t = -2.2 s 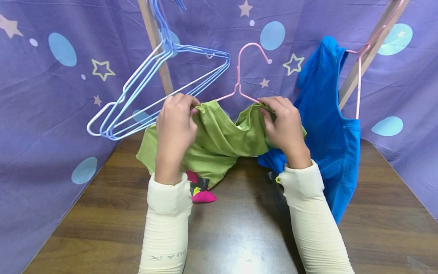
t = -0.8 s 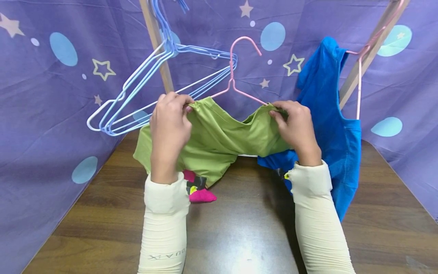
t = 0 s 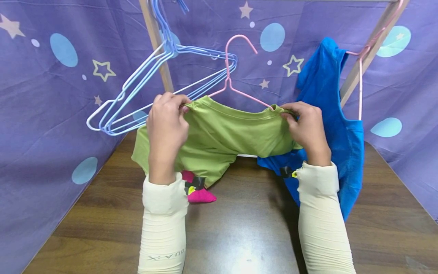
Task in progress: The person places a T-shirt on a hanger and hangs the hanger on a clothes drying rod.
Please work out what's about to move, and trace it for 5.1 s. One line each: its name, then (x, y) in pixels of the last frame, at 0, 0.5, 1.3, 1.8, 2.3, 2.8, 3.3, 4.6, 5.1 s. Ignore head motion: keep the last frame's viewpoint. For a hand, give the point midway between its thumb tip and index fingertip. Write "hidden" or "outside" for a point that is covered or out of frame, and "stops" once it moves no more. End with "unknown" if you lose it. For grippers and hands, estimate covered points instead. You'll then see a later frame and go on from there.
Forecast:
green T-shirt: (219, 137) (219, 137) (222, 139) (225, 141) stops
pink hanger: (229, 79) (226, 78) (236, 82) (250, 88) (256, 90) (257, 89) (262, 87) (273, 84) (277, 83)
left hand: (182, 105) (180, 105) (189, 106) (201, 108) (202, 110) (194, 113) (187, 112) (175, 112) (172, 113)
right hand: (276, 110) (281, 108) (274, 104) (255, 105) (257, 106) (258, 104) (263, 103) (273, 100) (276, 99)

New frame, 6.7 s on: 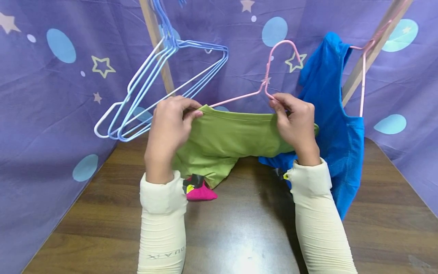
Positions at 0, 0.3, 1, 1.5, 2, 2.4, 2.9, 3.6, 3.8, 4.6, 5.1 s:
green T-shirt: (230, 140) (230, 141) (228, 146) (227, 147) (228, 146) (228, 144) (228, 146) (228, 148) (228, 149) (229, 150) (231, 144)
pink hanger: (266, 83) (265, 84) (248, 91) (244, 93) (243, 89) (243, 85) (247, 86) (247, 92) (246, 94) (250, 98) (252, 89)
left hand: (197, 110) (200, 110) (213, 112) (211, 113) (210, 110) (211, 106) (214, 108) (216, 113) (215, 116) (208, 104) (159, 82)
right hand: (266, 99) (264, 99) (252, 105) (248, 106) (249, 102) (236, 108) (228, 108) (237, 102) (241, 100) (246, 100) (247, 91)

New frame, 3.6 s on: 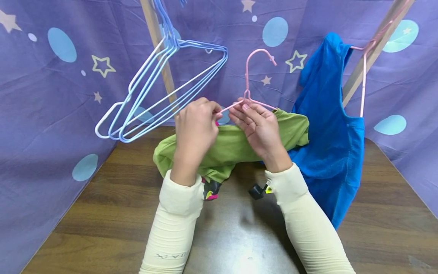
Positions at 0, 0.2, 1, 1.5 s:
left hand: (216, 113) (216, 116) (208, 104) (159, 82)
right hand: (238, 103) (242, 100) (247, 100) (248, 91)

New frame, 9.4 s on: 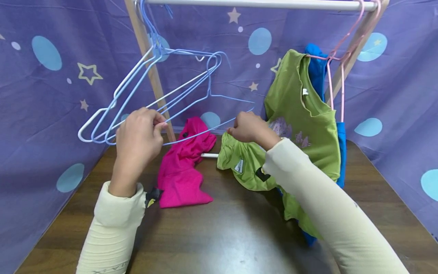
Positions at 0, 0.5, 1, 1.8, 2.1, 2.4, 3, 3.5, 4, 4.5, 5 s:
blue hanger: (207, 105) (206, 106) (199, 106) (191, 96) (197, 104) (197, 107) (194, 113) (196, 113) (196, 112) (197, 112) (200, 112)
magenta T-shirt: (184, 165) (184, 165) (180, 165) (192, 163) (203, 165) (204, 167) (202, 169) (204, 170) (206, 169) (207, 168) (211, 161)
left hand: (159, 123) (158, 126) (159, 132) (154, 128) (156, 131) (155, 133) (148, 134) (157, 132) (154, 134) (156, 135) (160, 138)
right hand: (229, 132) (202, 133) (187, 135) (216, 127) (235, 128) (236, 132) (219, 135) (220, 141) (223, 138) (227, 136) (235, 125)

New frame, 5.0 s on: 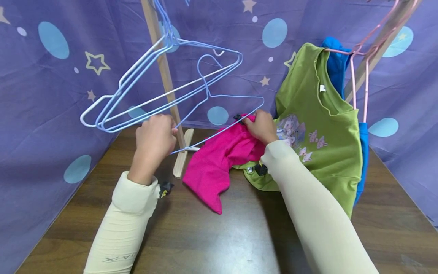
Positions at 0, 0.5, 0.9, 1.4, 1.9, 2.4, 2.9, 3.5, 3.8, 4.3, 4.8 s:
blue hanger: (209, 107) (210, 107) (212, 109) (216, 112) (215, 112) (219, 113) (216, 110) (210, 101) (211, 101) (212, 101) (219, 102)
magenta T-shirt: (219, 158) (218, 159) (220, 157) (222, 158) (222, 157) (223, 156) (223, 156) (227, 151) (227, 151) stops
left hand: (168, 132) (169, 132) (169, 133) (168, 134) (166, 133) (170, 132) (167, 130) (164, 127) (165, 126) (161, 123) (167, 122)
right hand: (244, 121) (253, 125) (260, 117) (268, 114) (268, 107) (265, 104) (256, 102) (252, 88) (249, 87) (261, 83) (250, 86)

